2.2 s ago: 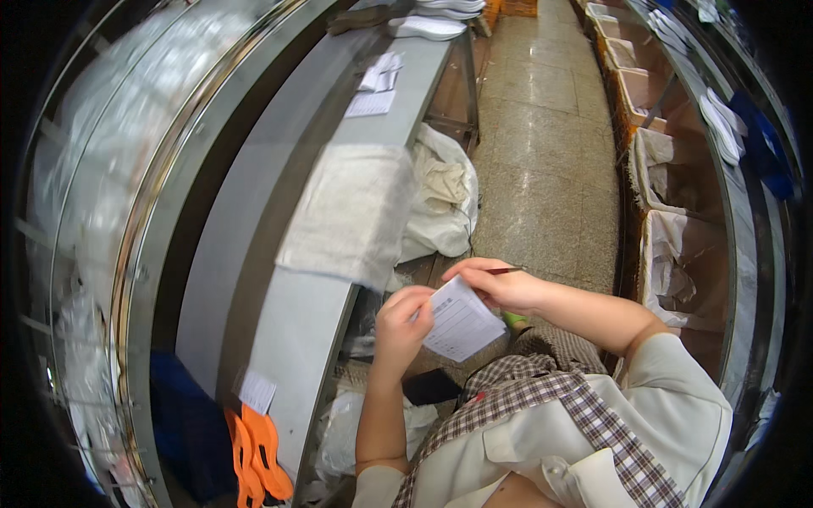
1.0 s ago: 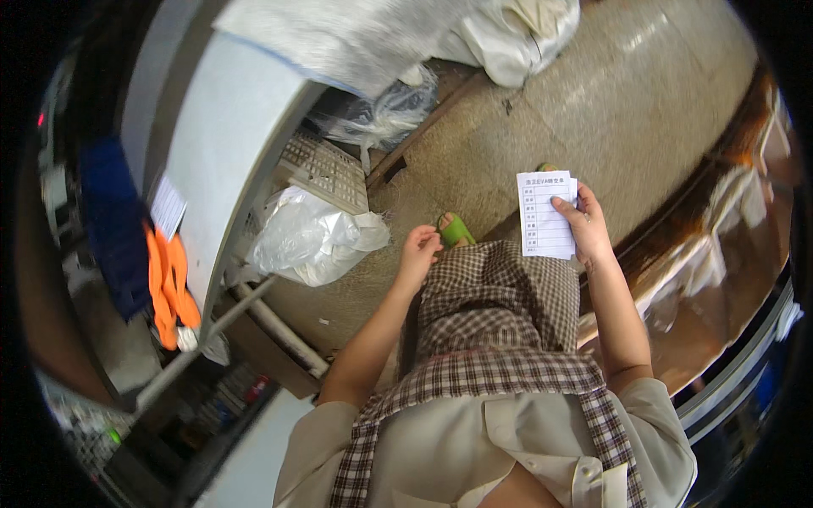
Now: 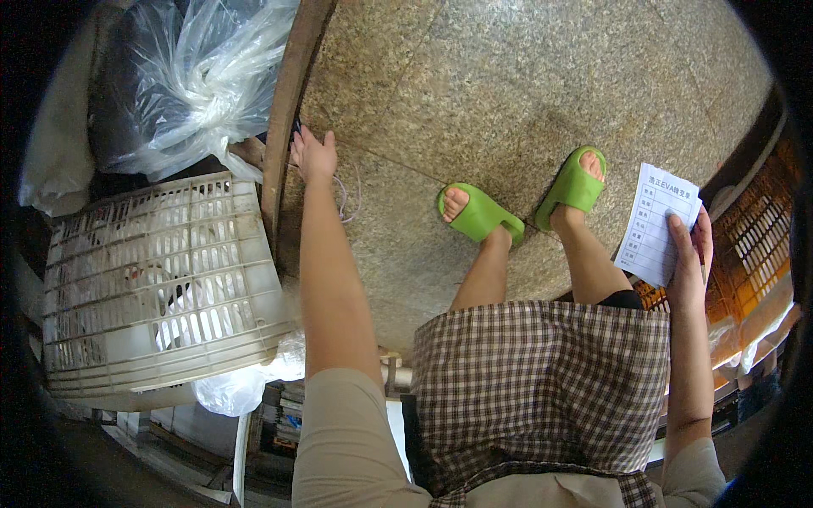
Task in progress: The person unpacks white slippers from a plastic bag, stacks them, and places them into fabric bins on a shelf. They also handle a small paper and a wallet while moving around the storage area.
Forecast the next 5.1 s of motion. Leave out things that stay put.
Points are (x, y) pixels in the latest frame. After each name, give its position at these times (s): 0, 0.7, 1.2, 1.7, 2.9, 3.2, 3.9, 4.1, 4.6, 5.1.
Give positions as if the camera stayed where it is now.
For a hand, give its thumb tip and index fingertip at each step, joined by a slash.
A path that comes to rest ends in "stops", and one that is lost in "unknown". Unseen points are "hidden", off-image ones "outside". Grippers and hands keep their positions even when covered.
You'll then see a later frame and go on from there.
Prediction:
dark blue carbon paper sheet: (296, 130) outside hidden hidden hidden hidden hidden hidden hidden hidden

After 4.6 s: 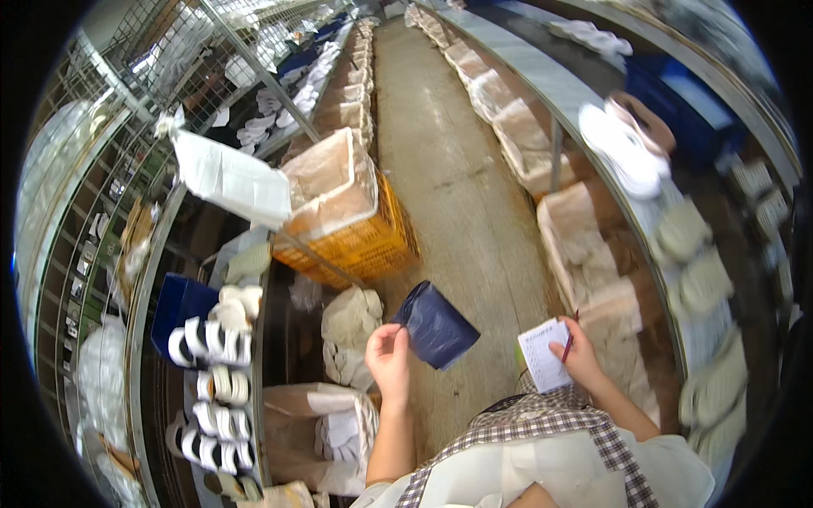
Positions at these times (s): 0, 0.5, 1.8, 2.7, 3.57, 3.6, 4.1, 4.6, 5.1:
white paper forms: (546, 356) (445, 156) (405, 48) (381, 54) (366, 56) (367, 55) (380, 49) (391, 50) (380, 66)
dark blue carbon paper sheet: (436, 326) (364, 166) (365, 46) (351, 54) (344, 57) (344, 57) (358, 51) (364, 46) (372, 53)
red pen: (568, 343) (458, 146) (410, 45) (381, 51) (368, 52) (368, 52) (382, 47) (391, 48) (375, 64)
left hand: (401, 332)/(395, 328) (346, 170)/(342, 169) (358, 48)/(356, 48) (349, 55)/(348, 55) (341, 59)/(339, 60) (341, 59)/(340, 59) (355, 51)/(354, 51) (362, 46)/(361, 46) (376, 51)/(376, 51)
right hand: (550, 346)/(559, 320) (448, 150)/(451, 140) (406, 46)/(407, 44) (380, 53)/(377, 52) (366, 54)/(363, 54) (366, 54)/(363, 53) (379, 48)/(378, 49) (389, 49)/(387, 50) (377, 65)/(369, 69)

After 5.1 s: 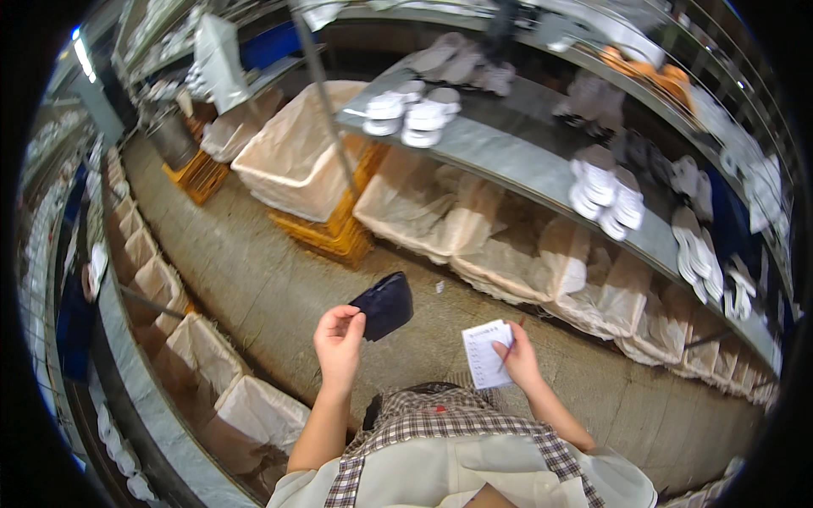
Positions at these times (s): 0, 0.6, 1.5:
white paper forms: (488, 354) (313, 242) (278, 171)
dark blue carbon paper sheet: (382, 306) (210, 243) (234, 136)
red pen: (509, 349) (327, 230) (289, 164)
left hand: (363, 317)/(357, 311) (202, 258)/(198, 256) (225, 142)/(224, 140)
right hand: (494, 348)/(505, 325) (313, 235)/(320, 217) (280, 165)/(295, 158)

